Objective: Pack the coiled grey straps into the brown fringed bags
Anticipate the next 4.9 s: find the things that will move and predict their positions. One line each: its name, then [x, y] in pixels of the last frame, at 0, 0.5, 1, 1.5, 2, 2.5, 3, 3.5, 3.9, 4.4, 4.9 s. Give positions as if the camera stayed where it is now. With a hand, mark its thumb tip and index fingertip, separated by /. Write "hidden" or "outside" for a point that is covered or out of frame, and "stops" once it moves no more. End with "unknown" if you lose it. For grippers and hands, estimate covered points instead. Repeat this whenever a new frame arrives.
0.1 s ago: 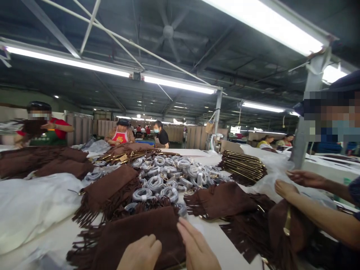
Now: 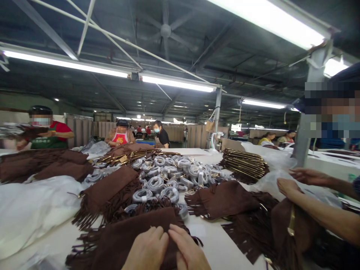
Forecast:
brown fringed bag: [132, 238] [134, 251] [134, 251] [134, 251] [134, 251] [134, 251] [134, 251] [134, 251] [134, 251] [134, 251] [141, 246]
coiled grey strap: hidden [175, 187] [176, 200] outside outside outside outside outside outside outside outside
thin tag string: hidden hidden hidden hidden hidden [139, 255] [146, 256] outside outside outside hidden
left hand: [157, 249]/[166, 249] [178, 190]/[175, 195] [171, 211]/[175, 211] outside/[150, 240] outside [110, 259]/[121, 255] outside/[138, 258] outside outside outside outside
right hand: [175, 253]/[167, 232] [197, 205]/[196, 212] [200, 205]/[198, 213] [138, 269]/outside outside [164, 263]/outside [161, 263]/outside outside outside outside [218, 251]/[219, 260]

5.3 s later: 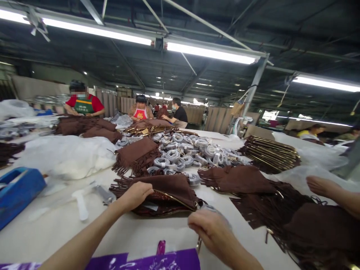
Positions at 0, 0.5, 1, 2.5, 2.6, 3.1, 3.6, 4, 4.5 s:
coiled grey strap: [218, 221] [195, 220] [188, 217] [181, 217] [180, 217] [179, 218] [167, 220] [158, 213] [162, 216]
left hand: [153, 189]/[148, 199] [149, 182]/[144, 190] [146, 181]/[143, 188] [147, 181]/[145, 188] [144, 181]/[144, 188] [137, 197]/[142, 200] [140, 190]/[141, 193] [145, 187]/[143, 186] [151, 189]/[150, 195]
right hand: [193, 222]/[191, 232] [158, 199]/[155, 204] [147, 207]/[147, 213] [144, 199]/[141, 203] [144, 199]/[141, 202] [145, 195]/[143, 198] [146, 187]/[149, 189] [150, 186]/[152, 187] [152, 186]/[153, 190]

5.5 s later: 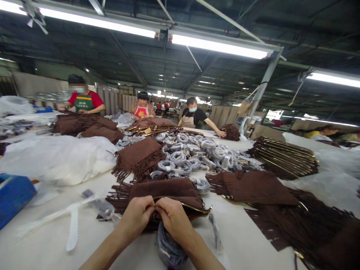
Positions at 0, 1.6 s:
brown fringed bag: [166, 197] [156, 196]
left hand: [153, 208]/[151, 216] [130, 212]/[139, 220]

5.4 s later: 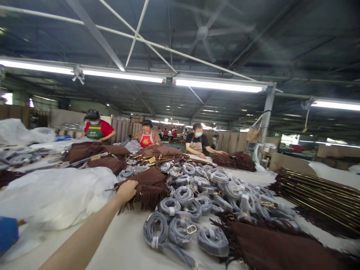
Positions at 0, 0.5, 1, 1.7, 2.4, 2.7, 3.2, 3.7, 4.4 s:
brown fringed bag: [145, 184] [145, 185] outside outside outside outside outside outside outside
brown fringed bag: hidden hidden outside [121, 238] [101, 266] stops
left hand: [138, 190]/[138, 186] [147, 150]/[143, 146] outside/[204, 257] [123, 250]/[120, 253] outside outside outside outside outside

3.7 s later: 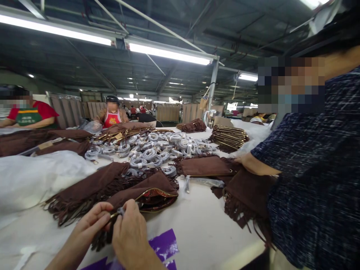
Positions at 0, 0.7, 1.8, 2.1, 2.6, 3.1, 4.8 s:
brown fringed bag: [142, 195] [132, 199] [140, 173] [148, 166] [168, 138] [199, 163] [203, 165]
brown fringed bag: [90, 187] [90, 187] [90, 187] [90, 187] [90, 187] [90, 187] [102, 159]
left hand: [115, 214]/[112, 210] [91, 221]/[89, 220] [104, 150]/[108, 152] [113, 131]/[115, 133] [140, 120]/[141, 125] unknown
right hand: [123, 221]/[121, 211] [175, 199]/[174, 196] [168, 168]/[168, 169] [174, 156]/[175, 157] [196, 126]/[195, 124] [213, 154]/[216, 150] [141, 171]/[139, 171]

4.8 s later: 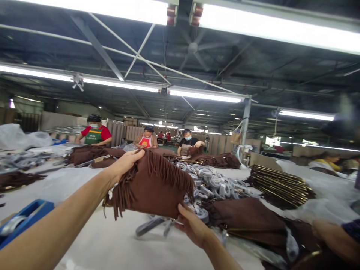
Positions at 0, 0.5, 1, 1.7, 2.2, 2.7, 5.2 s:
brown fringed bag: [155, 185] [164, 201] [163, 207] [163, 227] [178, 233] [173, 229] [173, 229]
left hand: [149, 151]/[149, 159] [151, 172]/[148, 176] [154, 181]/[154, 181] [196, 265]/[191, 263] unknown
right hand: [179, 205]/[174, 203] [191, 209]/[189, 211] [190, 222]/[189, 226] [206, 258]/[196, 248] [219, 258]/[215, 262] [163, 265]/outside [205, 216]/[199, 218]

